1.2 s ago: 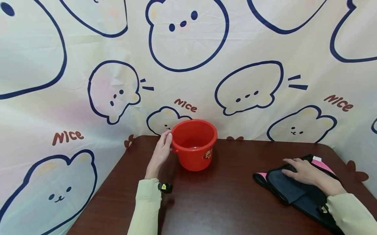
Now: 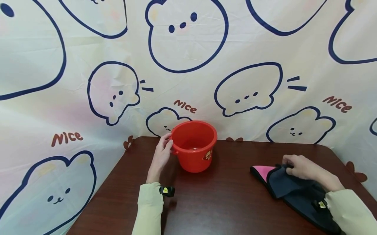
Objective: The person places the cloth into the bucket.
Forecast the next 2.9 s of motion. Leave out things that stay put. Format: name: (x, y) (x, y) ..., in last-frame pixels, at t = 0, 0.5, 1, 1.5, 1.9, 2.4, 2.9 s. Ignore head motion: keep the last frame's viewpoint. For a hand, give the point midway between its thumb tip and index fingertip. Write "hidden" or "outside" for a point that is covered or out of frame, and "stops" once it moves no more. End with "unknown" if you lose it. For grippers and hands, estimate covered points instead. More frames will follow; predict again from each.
dark gray and pink cloth: (296, 188) (280, 169) (256, 145) (234, 129) (221, 125) (203, 128) (197, 142)
right hand: (281, 169) (273, 146) (262, 129) (246, 112) (230, 104) (213, 108) (201, 126)

